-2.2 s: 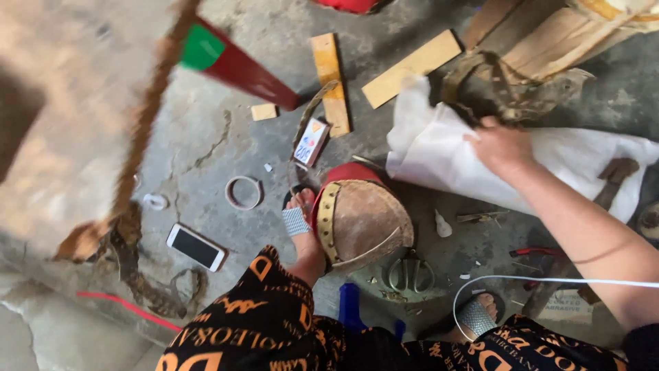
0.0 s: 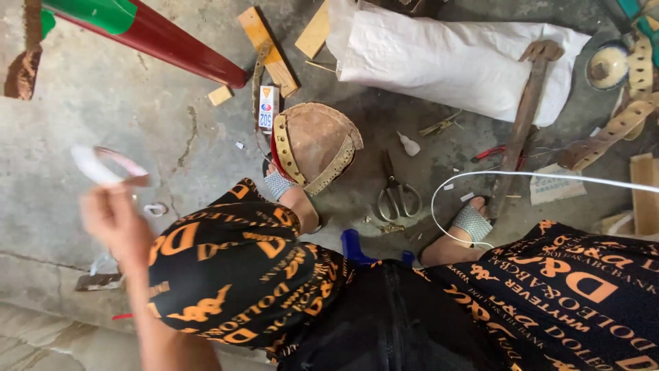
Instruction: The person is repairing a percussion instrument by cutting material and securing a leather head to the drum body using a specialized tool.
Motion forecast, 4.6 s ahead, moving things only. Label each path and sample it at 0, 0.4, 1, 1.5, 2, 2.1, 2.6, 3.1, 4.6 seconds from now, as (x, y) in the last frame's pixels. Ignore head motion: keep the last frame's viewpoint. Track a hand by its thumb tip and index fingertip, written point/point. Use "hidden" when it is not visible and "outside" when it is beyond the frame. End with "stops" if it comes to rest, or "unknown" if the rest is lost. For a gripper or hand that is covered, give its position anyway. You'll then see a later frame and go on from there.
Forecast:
roll of white tape: (108, 167) (257, 182) (415, 225) (383, 220) (377, 219) (367, 213) (357, 197) (334, 165) (336, 157)
large metal scissors: (394, 192) (394, 192) (394, 192) (394, 192) (394, 192) (394, 192) (394, 192) (394, 192) (414, 215)
left hand: (124, 191)/(125, 191) (184, 242)/(186, 206) (412, 242)/(408, 239) (381, 256)/(383, 250) (378, 253)/(378, 249) (374, 242)/(372, 239) (381, 226)/(369, 223) (351, 200)/(347, 195) (336, 173)/(330, 176)

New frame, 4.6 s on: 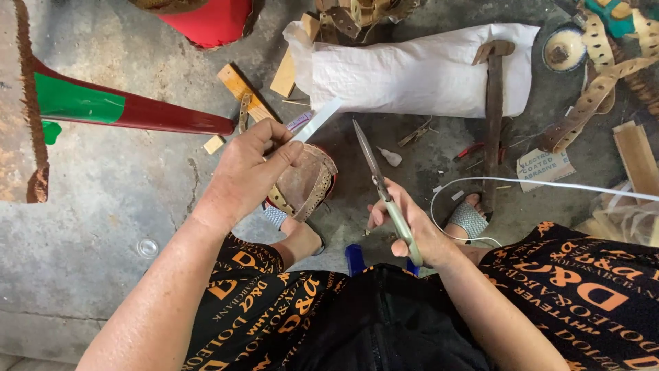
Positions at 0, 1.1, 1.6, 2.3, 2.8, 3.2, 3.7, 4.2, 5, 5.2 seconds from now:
roll of white tape: (299, 129) (323, 151) (325, 153) (327, 153) (332, 155) stops
left hand: (300, 147)/(296, 150) (328, 165)/(328, 170) (332, 165)/(329, 171) (332, 169)/(331, 176) (337, 173)/(336, 179) (344, 179)/(344, 183) stops
right hand: (387, 255)/(378, 175) (387, 265)/(371, 177) (388, 270)/(373, 177) (385, 265)/(371, 178) (372, 254)/(369, 185) (371, 238)/(367, 196) (374, 228)/(367, 195) (372, 230)/(370, 193) (387, 241)/(361, 194) (387, 252)/(361, 193)

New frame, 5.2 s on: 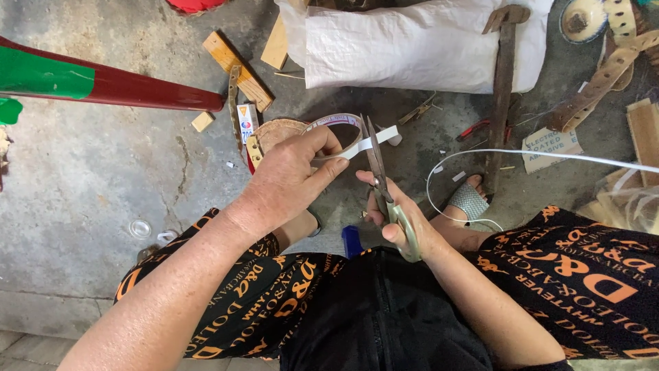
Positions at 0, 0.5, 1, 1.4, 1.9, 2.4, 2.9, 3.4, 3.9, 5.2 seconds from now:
roll of white tape: (334, 135) (336, 139) (243, 128) (174, 157) (228, 211) (234, 212) stops
large metal scissors: (383, 188) (386, 192) (387, 176) (391, 150) (389, 160) (365, 152) (347, 166) (341, 167) (343, 164) (399, 104)
short piece of white tape: hidden hidden (376, 126) (394, 108) (385, 127) (354, 119) (328, 147) (324, 146) (325, 144) hidden
left hand: (342, 161)/(339, 162) (345, 164)/(341, 164) (245, 150)/(245, 146) (182, 173)/(179, 170) (185, 194)/(184, 190) (80, 205)/(67, 170) (313, 147)/(309, 144) (318, 146)/(310, 147) (320, 142)/(313, 134) (282, 141)/(278, 141)
right hand: (388, 238)/(361, 175) (379, 217)/(361, 187) (368, 204)/(397, 149) (389, 170)/(405, 141) (392, 174)/(399, 151) (370, 164)/(374, 139) (354, 177)/(354, 155) (345, 176)/(345, 156) (346, 174)/(347, 153) (390, 123)/(395, 101)

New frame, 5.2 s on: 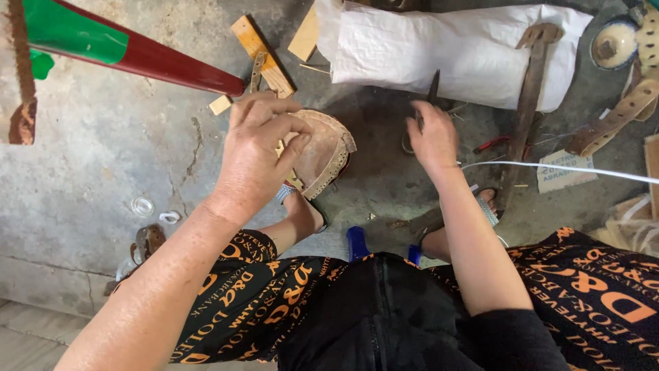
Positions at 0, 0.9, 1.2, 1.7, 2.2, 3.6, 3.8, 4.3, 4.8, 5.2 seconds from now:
short piece of white tape: hidden (335, 163) (391, 111) (384, 115) (386, 99) (388, 69) (386, 61) (374, 92) (368, 120) (364, 128)
long perforated leather strip: (256, 74) (256, 74) (256, 74) (253, 112) (246, 97) (306, 95) (307, 92) (316, 95) (295, 204) (320, 203)
left hand: (310, 134)/(307, 134) (335, 164)/(333, 161) (254, 147)/(244, 126) (274, 163)/(252, 157) (248, 152)/(234, 137) (267, 161)/(266, 134) (269, 159)/(267, 133) (269, 164)/(268, 132) (271, 159)/(266, 135) (277, 164)/(270, 148)
right hand: (410, 127)/(417, 106) (340, 157)/(347, 162) (391, 119)/(396, 124) (393, 117)/(398, 120) (396, 103)/(400, 108) (402, 78)/(409, 78) (399, 71)/(405, 71) (382, 95)/(387, 93) (377, 120)/(382, 123) (370, 129)/(376, 132)

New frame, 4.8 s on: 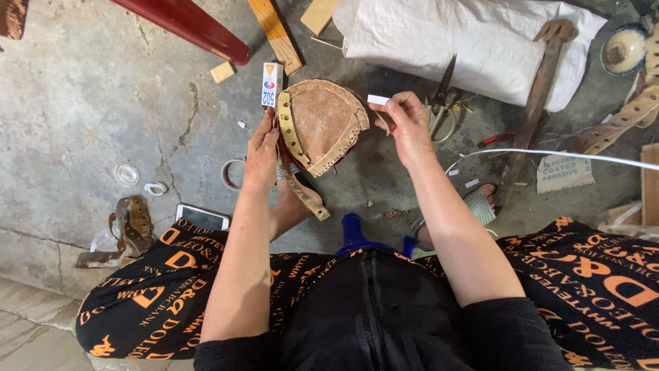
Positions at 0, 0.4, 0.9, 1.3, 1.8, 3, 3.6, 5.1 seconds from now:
short piece of white tape: (379, 100) (374, 108) (371, 110) (372, 108) (366, 109) (363, 118) stops
long perforated leather strip: (293, 183) (320, 185) (335, 190) (341, 182) (343, 169) (344, 162) stops
left hand: (274, 132)/(271, 108) (280, 139)/(273, 122) (301, 168)/(276, 134) (315, 188)/(285, 158) (334, 175)/(312, 153) (333, 162)/(330, 155) (338, 165)/(332, 157) (336, 167)/(330, 161)
right hand: (388, 100)/(394, 104) (381, 109)/(385, 114) (378, 111)/(381, 116) (376, 111)/(381, 115) (371, 110)/(375, 115) (366, 118)/(370, 122) (364, 120)/(368, 125) (362, 120)/(365, 125)

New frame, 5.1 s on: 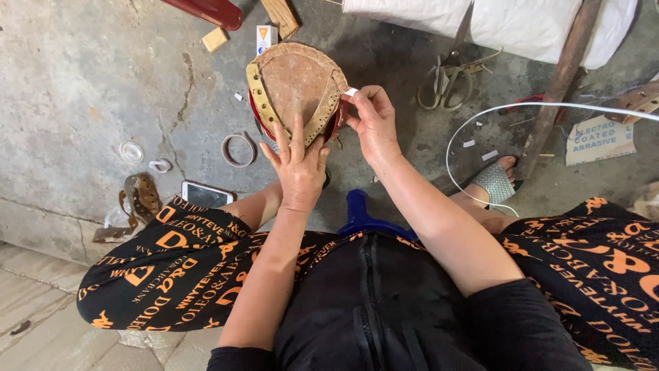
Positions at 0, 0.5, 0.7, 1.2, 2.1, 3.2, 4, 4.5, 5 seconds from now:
short piece of white tape: (351, 92) (353, 92) (364, 86) (369, 82) (390, 24) (362, 30) (353, 48) (363, 45) (368, 44)
long perforated leather strip: (338, 139) (339, 39) (337, 31) (311, 4) outside (251, 107) (305, 158) stops
left hand: (329, 145)/(323, 138) (329, 145)/(325, 135) (330, 146)/(326, 136) (324, 143)/(325, 135) (250, 133)/(256, 122) (256, 124)/(252, 102) (281, 137)/(263, 114) (297, 152)/(273, 132) (297, 157)/(300, 146)
right hand: (355, 91)/(359, 96) (359, 91)/(362, 96) (372, 88)/(376, 91) (377, 84)/(380, 86) (367, 81)/(382, 39) (369, 80)/(363, 44) (354, 98)/(358, 61) (355, 107)/(361, 62) (355, 108)/(367, 60)

